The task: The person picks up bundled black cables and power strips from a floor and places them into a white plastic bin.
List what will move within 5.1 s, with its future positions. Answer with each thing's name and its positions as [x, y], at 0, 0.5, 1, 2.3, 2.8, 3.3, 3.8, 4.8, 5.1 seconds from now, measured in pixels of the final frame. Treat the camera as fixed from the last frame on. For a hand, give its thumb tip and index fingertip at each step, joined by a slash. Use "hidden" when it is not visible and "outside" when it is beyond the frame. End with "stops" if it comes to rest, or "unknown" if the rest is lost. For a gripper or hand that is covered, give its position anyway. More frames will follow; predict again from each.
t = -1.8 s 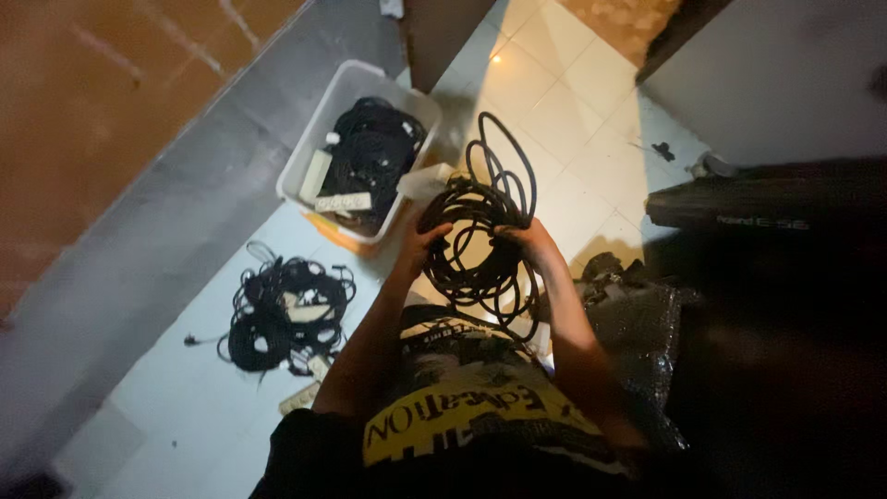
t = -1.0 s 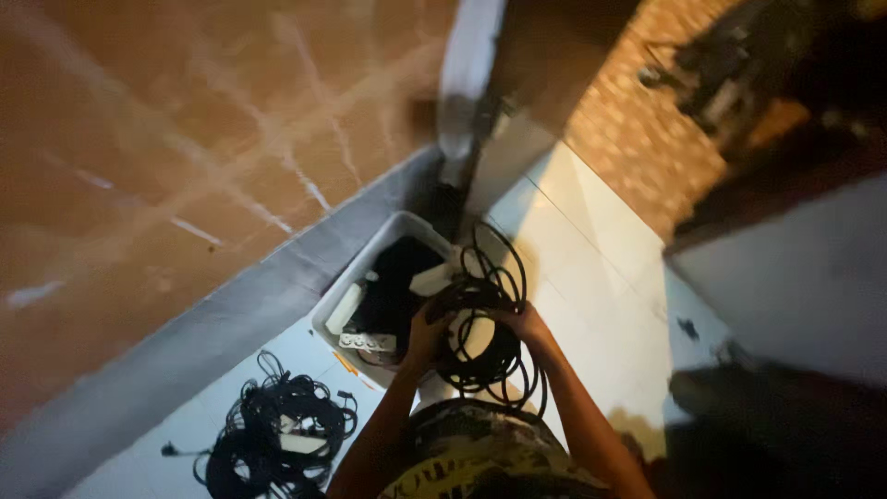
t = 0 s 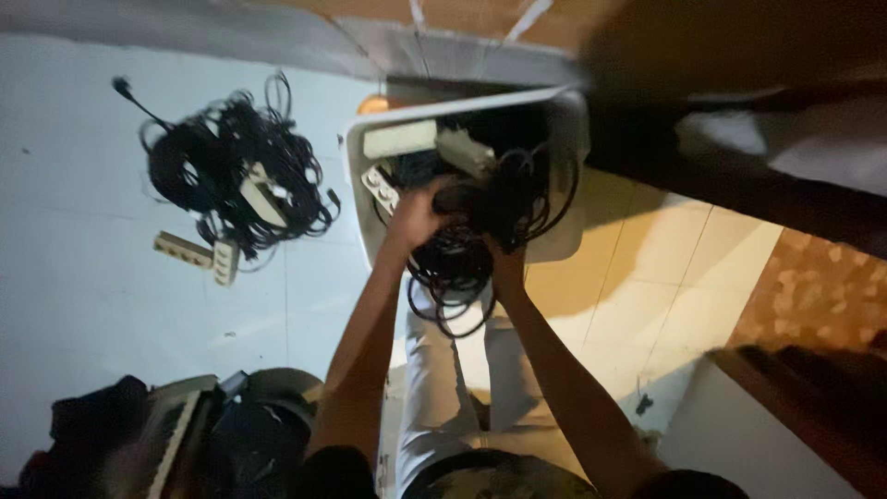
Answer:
loose black cable coil with power strip: [471, 222] [461, 183] [450, 198] [471, 206] [461, 203] [478, 196] [360, 284] stops
left hand: [462, 219]/[452, 179] [458, 225]/[432, 183] [442, 281]/[439, 236] [489, 232]/[477, 187] [487, 232]/[473, 188] [490, 231]/[482, 194] [452, 294]/[447, 265] [367, 418]/[312, 399] [241, 482]/[171, 478]
right hand: [487, 239]/[506, 223] [477, 232]/[487, 231] [453, 219]/[483, 175] [528, 216]/[562, 197] [529, 199]/[560, 187] [507, 224]/[541, 203] [477, 280]/[516, 249] [375, 401]/[380, 343] [225, 478]/[199, 433]

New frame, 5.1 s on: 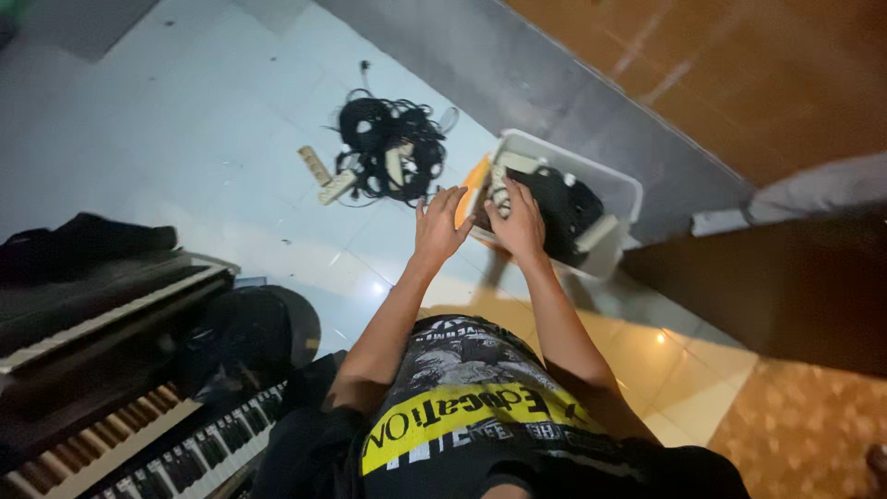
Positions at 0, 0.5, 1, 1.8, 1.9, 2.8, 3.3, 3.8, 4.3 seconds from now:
thick black cable coil with white socket: [363, 125] [363, 125] [363, 125] [363, 125] [363, 125] [363, 125] [351, 154] [336, 159] [309, 170]
left hand: [470, 220]/[462, 188] [297, 186]/[273, 156] [215, 134]/[195, 105] [262, 97]/[258, 75] [274, 104]/[273, 86] [343, 169]/[349, 158] [353, 164]/[354, 158] [338, 182]/[335, 178] [306, 183]/[306, 174]
right hand: [488, 204]/[506, 178] [338, 160]/[352, 129] [253, 119]/[264, 89] [298, 97]/[313, 81] [308, 103]/[326, 91] [350, 163]/[360, 152] [347, 161]/[353, 153] [338, 171]/[347, 167] [316, 169]/[326, 172]

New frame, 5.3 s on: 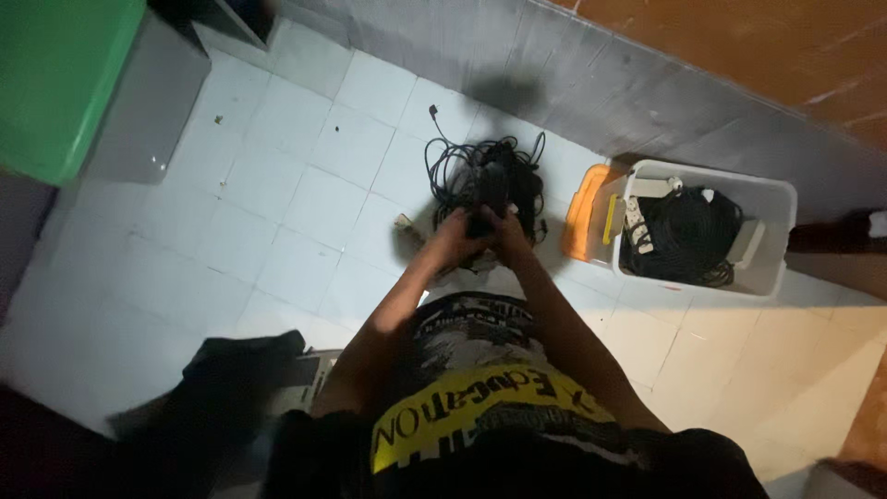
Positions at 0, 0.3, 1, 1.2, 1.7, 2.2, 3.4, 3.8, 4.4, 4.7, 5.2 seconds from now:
thick black cable coil with white socket: [484, 197] [517, 181] [545, 210] [541, 210] [539, 200] [542, 185] [570, 215] [567, 226] [566, 265] [602, 291] [693, 404]
left hand: [491, 242]/[479, 224] [493, 219]/[500, 204] [479, 190]/[482, 194] [478, 206]/[481, 202] [488, 221]/[480, 201] [509, 218]/[512, 213] [502, 215]/[521, 216] [510, 229]/[528, 230] [505, 250]/[521, 259] [538, 266]/[550, 280] [623, 349]/[628, 361]
right hand: [473, 223]/[475, 201] [508, 207]/[510, 191] [587, 217]/[571, 199] [584, 236]/[569, 215] [614, 227]/[595, 214] [593, 216]/[586, 217] [601, 246]/[590, 228] [585, 259]/[578, 244] [579, 303]/[570, 294] [607, 331]/[598, 322] [678, 434]/[670, 423]

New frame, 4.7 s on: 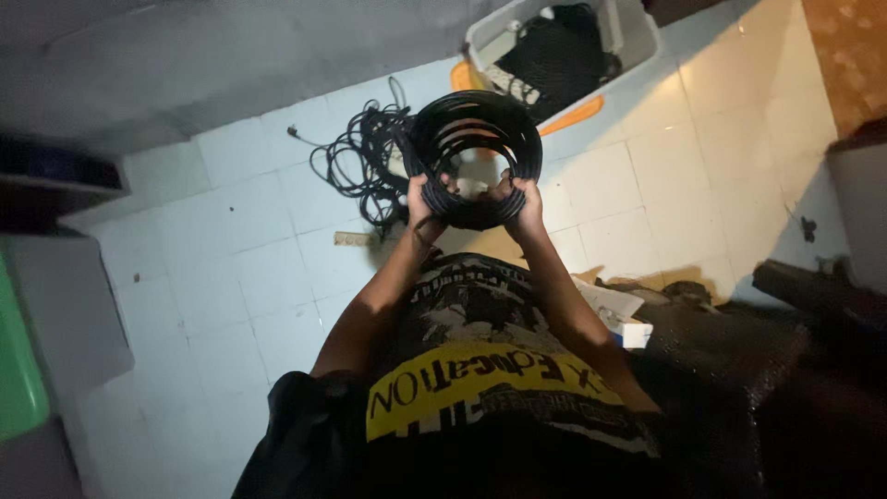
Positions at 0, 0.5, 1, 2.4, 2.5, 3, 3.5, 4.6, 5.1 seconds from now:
thick black cable coil with white socket: [473, 158] [575, 184] [630, 201] [557, 59] [571, 44] [621, 23] [598, 31] [587, 43] [592, 62]
left hand: [423, 175]/[443, 177] [549, 182]/[563, 186] [634, 194]/[652, 196] [548, 39]/[567, 43] [564, 23]/[583, 21] [621, 15]/[633, 8] [599, 37]/[595, 32] outside [653, 42]/[618, 14]
right hand: [519, 180]/[507, 179] [642, 215]/[630, 210] [706, 244]/[694, 243] [638, 55]/[625, 54] [651, 33]/[641, 30] outside outside [672, 34]/[663, 20] [677, 33]/[667, 24]

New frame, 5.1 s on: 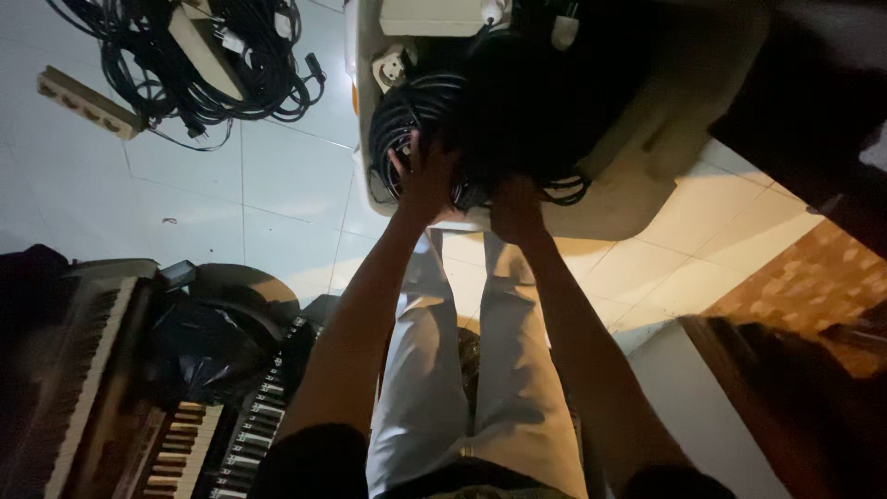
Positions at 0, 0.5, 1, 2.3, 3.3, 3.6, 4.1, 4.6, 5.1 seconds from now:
thick black cable coil with white socket: [441, 139] [441, 150] [440, 135] [253, 248] stops
left hand: [462, 210]/[457, 148] [452, 178]/[452, 150] [460, 204]/[452, 155] outside outside outside outside outside outside
right hand: [500, 213]/[506, 192] [456, 138]/[466, 93] [462, 165]/[486, 114] outside outside outside outside outside outside

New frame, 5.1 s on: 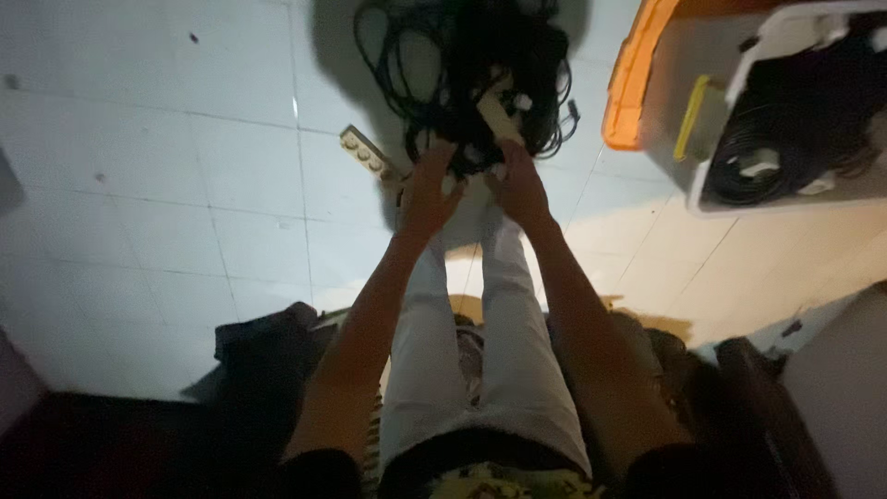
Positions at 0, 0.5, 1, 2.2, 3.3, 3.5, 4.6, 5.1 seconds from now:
small black cable bundle: [468, 150] [468, 156] [461, 167] [460, 204] [719, 408] [729, 419] [786, 275] [825, 167]
left hand: [462, 183]/[450, 147] [462, 167]/[455, 146] [460, 172]/[452, 162] [463, 237]/[459, 228] [699, 375]/[719, 373] [701, 381]/[713, 378] [776, 269]/[784, 259] [810, 167]/[837, 141]
right hand: [488, 177]/[500, 140] [476, 169]/[479, 151] [460, 174]/[463, 168] [457, 216]/[460, 217] [706, 427]/[725, 419] [717, 437]/[734, 431] [768, 279]/[786, 258] [799, 181]/[845, 148]

